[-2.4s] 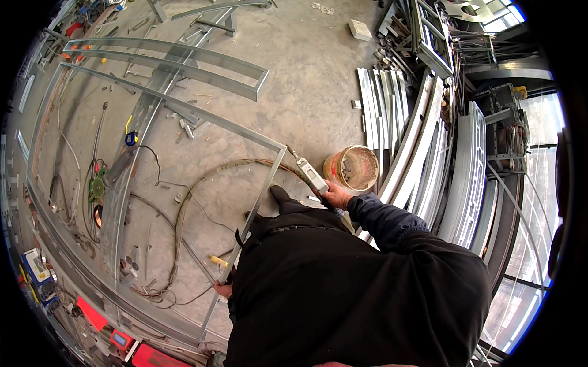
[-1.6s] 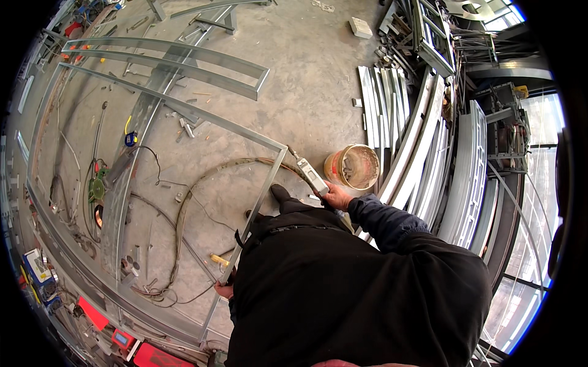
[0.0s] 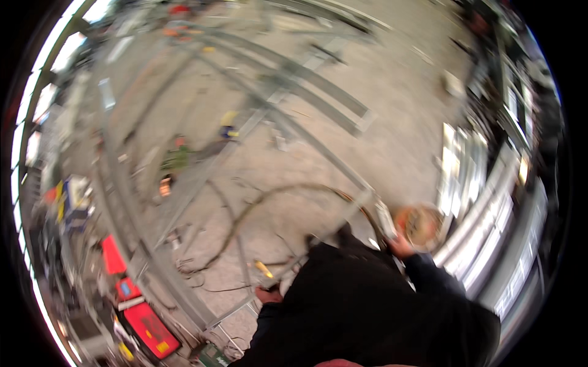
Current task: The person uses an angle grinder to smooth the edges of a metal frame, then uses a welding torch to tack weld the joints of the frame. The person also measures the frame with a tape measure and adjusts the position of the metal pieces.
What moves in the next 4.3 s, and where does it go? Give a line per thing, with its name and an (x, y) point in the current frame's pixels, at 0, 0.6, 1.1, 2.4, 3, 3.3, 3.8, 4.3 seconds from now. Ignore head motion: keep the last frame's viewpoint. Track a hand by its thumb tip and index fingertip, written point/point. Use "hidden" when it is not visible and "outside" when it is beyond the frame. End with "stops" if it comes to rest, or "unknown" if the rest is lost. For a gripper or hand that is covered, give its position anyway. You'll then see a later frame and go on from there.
left hand: (254, 284)/(258, 276) (256, 284)/(260, 276) (248, 283)/(259, 282) (245, 283)/(254, 281) (246, 283)/(254, 281) (247, 284)/(255, 283) (248, 283)/(256, 282) (244, 284)/(250, 286)

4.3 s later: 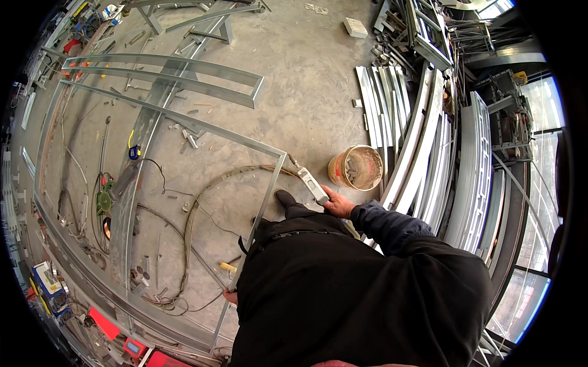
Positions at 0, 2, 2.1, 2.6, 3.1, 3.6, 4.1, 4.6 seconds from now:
silver welding torch: (312, 185) (316, 187) (316, 187) (316, 188) (315, 187) (319, 187) (320, 182) (305, 160)
large rectangular metal frame: (147, 198) (147, 199) (147, 199) (148, 198) (147, 198) (148, 199) (147, 198) (133, 227)
left hand: (221, 288)/(226, 288) (220, 290)/(223, 288) (220, 290)/(223, 288) (221, 288)/(224, 285) (220, 291)/(222, 289) (222, 289)/(226, 284) (236, 280)/(234, 276) (233, 276)/(234, 271)
right hand: (319, 202)/(317, 185) (324, 206)/(318, 193) (324, 206)/(318, 192) (324, 206)/(319, 192) (322, 205)/(318, 191) (325, 205)/(321, 192) (334, 204)/(327, 192) (322, 184)/(317, 178)

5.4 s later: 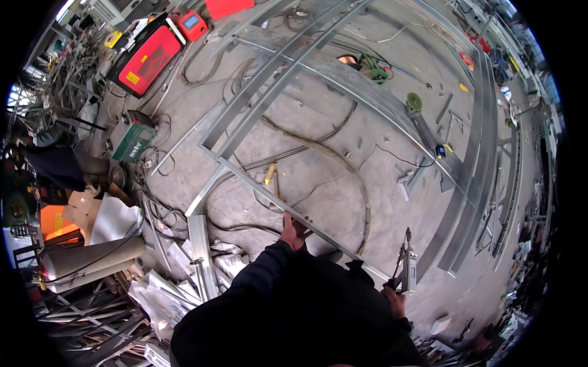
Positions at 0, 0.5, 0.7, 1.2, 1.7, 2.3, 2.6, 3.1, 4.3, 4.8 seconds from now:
silver welding torch: (408, 270) (390, 245) (387, 243) (384, 237) (350, 210) (341, 184) (341, 183) (334, 179) (331, 171) (306, 171)
large rectangular metal frame: (363, 106) (380, 101) (380, 100) (380, 99) (368, 95) (365, 91) (362, 91) (353, 89) (334, 100) (332, 101)
left hand: (284, 211)/(303, 212) (267, 204)/(292, 208) (259, 200)/(282, 203) (251, 195)/(271, 196) (240, 188)/(262, 187) (231, 183)/(254, 182) (228, 177)/(253, 180) (231, 176)/(250, 177) (225, 169)/(248, 166) (226, 168)/(247, 165)
right hand: (385, 289)/(389, 283) (370, 266)/(374, 263) (370, 263)/(372, 259) (366, 259)/(369, 253) (336, 237)/(341, 231) (325, 213)/(331, 206) (325, 210)/(329, 203) (322, 207)/(325, 198) (322, 205)/(323, 192) (303, 191)/(303, 188)

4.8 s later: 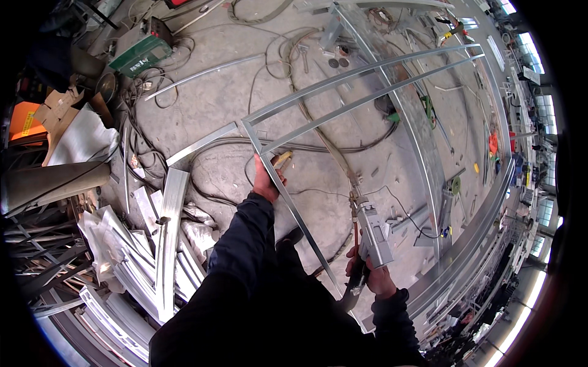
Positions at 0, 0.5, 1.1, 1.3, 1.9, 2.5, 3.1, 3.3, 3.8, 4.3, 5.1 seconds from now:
silver welding torch: (373, 233) (355, 228) (340, 228) (335, 227) (332, 222) (314, 216) (315, 211) (310, 210) (306, 206) stops
large rectangular metal frame: (411, 154) (411, 157) (411, 166) (410, 162) (413, 164) (411, 161) (405, 158) stops
right hand: (366, 259)/(357, 244) (351, 253)/(341, 250) (343, 253)/(336, 229) (339, 252)/(331, 228) (335, 248)/(326, 226) (322, 242)/(314, 224) (316, 233)/(309, 236) (312, 235)/(305, 232) (309, 232)/(302, 226) (308, 230)/(302, 224) (306, 231)/(298, 222)

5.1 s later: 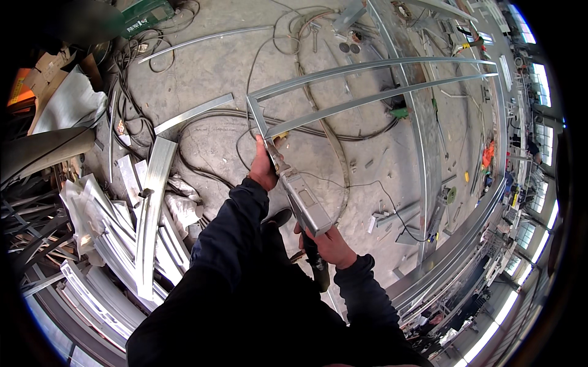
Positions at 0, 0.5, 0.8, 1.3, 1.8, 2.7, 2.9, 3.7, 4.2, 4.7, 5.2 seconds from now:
silver welding torch: (305, 201) (303, 202) (303, 201) (302, 202) (301, 203) (322, 216) (336, 222) (376, 235) (368, 245) (367, 271) (370, 290)
large rectangular metal frame: (416, 161) (417, 161) (417, 160) (417, 160) (416, 160) (419, 162) (421, 162) (415, 180) (407, 153) stops
left hand: (256, 135)/(278, 138) (262, 140)/(278, 140) (261, 138)/(280, 139) (263, 140)/(278, 139) (263, 139)/(279, 139) (258, 136)/(281, 139) (256, 137)/(280, 140) (294, 173)/(277, 152) (284, 173)/(289, 165) (262, 175)/(254, 177) (305, 244)/(297, 240)
right hand: (307, 228)/(297, 217) (306, 230)/(297, 212) (307, 230)/(297, 211) (306, 233)/(297, 214) (304, 231)/(296, 212) (320, 242)/(312, 233) (331, 245)/(322, 242) (367, 259)/(357, 246) (350, 268)/(347, 265) (361, 287)/(361, 274) (362, 303)/(362, 293)

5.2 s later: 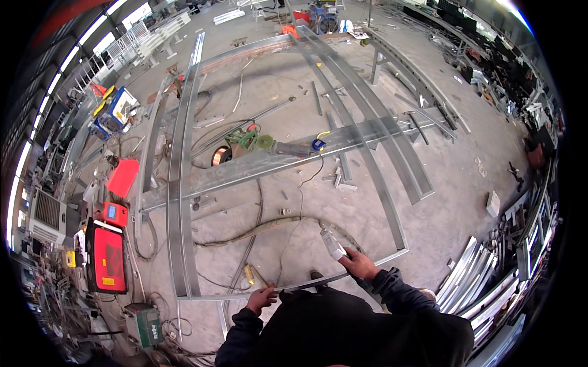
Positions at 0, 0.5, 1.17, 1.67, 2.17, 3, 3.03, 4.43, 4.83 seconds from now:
silver welding torch: (333, 244) (297, 226) (383, 178) (379, 98) (362, 118) (360, 124) stops
blue tape measure: (318, 144) (318, 144) (318, 144) (318, 144) (318, 144) (318, 144) (318, 144) (336, 259) (329, 272)
left hand: (272, 289)/(274, 292) (333, 278)/(338, 263) (382, 256)/(393, 230) (317, 297)/(315, 282) (309, 300)/(309, 294) (314, 295)/(315, 287) (314, 295)/(315, 287) (331, 264)/(331, 258) (304, 275)/(299, 273)
right hand: (339, 258)/(339, 250) (304, 251)/(312, 229) (431, 255)/(434, 242) (402, 154)/(402, 152) (361, 136)/(362, 138) (368, 129)/(365, 126) (366, 126)/(364, 123) (334, 274)/(338, 254) (328, 279)/(329, 267)

